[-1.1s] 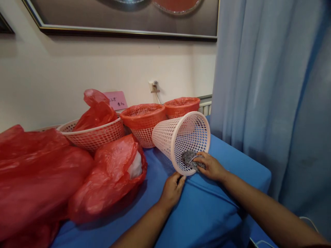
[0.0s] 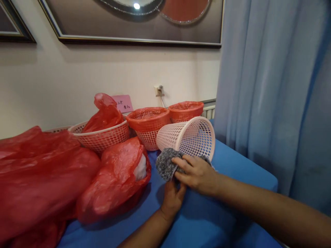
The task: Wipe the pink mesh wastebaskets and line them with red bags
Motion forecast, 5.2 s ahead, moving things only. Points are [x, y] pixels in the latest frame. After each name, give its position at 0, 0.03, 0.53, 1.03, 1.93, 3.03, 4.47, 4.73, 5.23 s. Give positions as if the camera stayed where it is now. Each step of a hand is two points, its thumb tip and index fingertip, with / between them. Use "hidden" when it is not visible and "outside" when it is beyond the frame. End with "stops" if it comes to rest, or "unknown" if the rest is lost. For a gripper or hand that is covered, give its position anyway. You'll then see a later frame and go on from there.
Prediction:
pink mesh wastebasket: [187, 140] [188, 140] [189, 145] [187, 147] [193, 145] [188, 147] stops
gray cleaning cloth: [169, 164] [169, 161] [168, 143] [180, 150] [204, 164] [223, 141] [212, 131] [184, 149] [201, 165]
left hand: [185, 181]/[183, 172] [184, 180]/[182, 170] [181, 177]/[175, 161] [182, 177]/[175, 161] [182, 175]/[176, 161] [180, 173]/[175, 159] [179, 173]/[175, 158] [178, 173]/[175, 158] [174, 172]/[170, 158]
right hand: [180, 178]/[174, 175] [181, 169]/[176, 168] [180, 150]/[174, 147] unknown

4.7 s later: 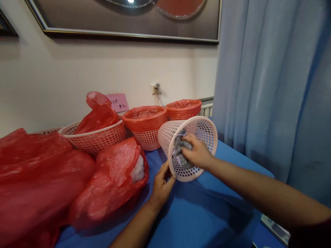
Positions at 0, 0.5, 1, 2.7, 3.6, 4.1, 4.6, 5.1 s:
gray cleaning cloth: [182, 149] [199, 165] [154, 152] [170, 182] [178, 175] [212, 150] [156, 164] [212, 165]
right hand: [184, 148]/[179, 143] [208, 174]/[200, 171] [166, 161]/[163, 159] [179, 191]/[174, 191] [179, 173]/[172, 165] [217, 160]/[212, 154] [168, 176]/[160, 175] [214, 162]/[214, 157]

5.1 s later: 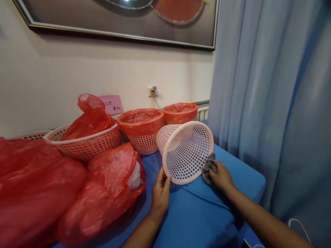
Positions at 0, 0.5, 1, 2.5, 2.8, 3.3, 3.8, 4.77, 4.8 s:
pink mesh wastebasket: [185, 150] [183, 151] [186, 151] [187, 151] [182, 141] [183, 148] [186, 158] stops
gray cleaning cloth: [209, 169] [198, 149] [178, 189] [184, 204] [184, 203] [185, 204] [166, 217] stops
left hand: [170, 176]/[165, 165] [169, 176]/[168, 166] [160, 176]/[165, 167] [168, 176]/[164, 166] [162, 160]/[158, 152] [156, 135]/[158, 135] [163, 180]/[161, 174] outside outside
right hand: [211, 167]/[211, 161] [200, 157]/[200, 146] [190, 197]/[180, 194] [194, 213]/[184, 207] [196, 217]/[185, 208] [196, 218]/[186, 208] [175, 215]/[167, 199] [162, 239]/[149, 243] [160, 243]/[145, 247]

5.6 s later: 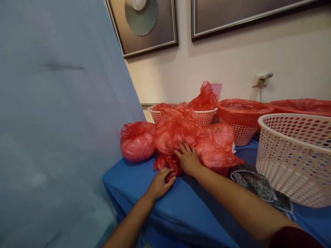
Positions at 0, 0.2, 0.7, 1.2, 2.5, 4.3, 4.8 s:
empty red plastic bag: [167, 165] [166, 168] [171, 168] [172, 175] [184, 154] [277, 202] [235, 183]
left hand: [174, 177]/[175, 170] [160, 162]/[157, 153] [168, 168]/[168, 167] [169, 184]/[167, 176] [172, 181]/[166, 166] outside/[229, 179] unknown
right hand: [181, 160]/[175, 150] [186, 163]/[178, 154] [183, 161]/[178, 147] [182, 157]/[179, 149] [215, 135]/[213, 127] [261, 176]/[262, 162] unknown

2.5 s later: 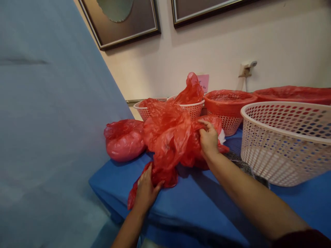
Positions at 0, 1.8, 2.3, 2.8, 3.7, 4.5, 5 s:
empty red plastic bag: [168, 153] [234, 193] [208, 178] [191, 167] [183, 171] [194, 163] [192, 168]
left hand: [161, 179]/[154, 165] [232, 239]/[211, 173] unknown
right hand: [199, 130]/[198, 122] [241, 168]/[242, 154] unknown

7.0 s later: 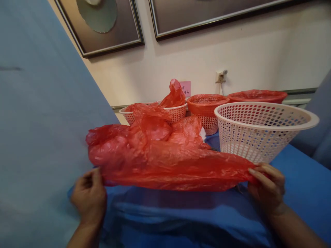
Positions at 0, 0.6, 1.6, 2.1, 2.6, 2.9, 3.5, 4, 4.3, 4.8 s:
empty red plastic bag: [176, 169] [186, 180] [174, 152] [221, 70] [265, 87] [255, 93] [269, 87] [255, 100] [251, 93] [255, 96]
left hand: [107, 173]/[108, 174] [160, 160]/[156, 161] [125, 109]/[126, 109] unknown
right hand: [247, 175]/[248, 172] [232, 184]/[231, 180] [255, 170]/[249, 163] [282, 102]/[275, 95] [326, 84]/[312, 76] [327, 91]/[315, 91] [310, 66]/[329, 38] [272, 107]/[266, 96] [279, 110]/[274, 92] [306, 101]/[302, 96]

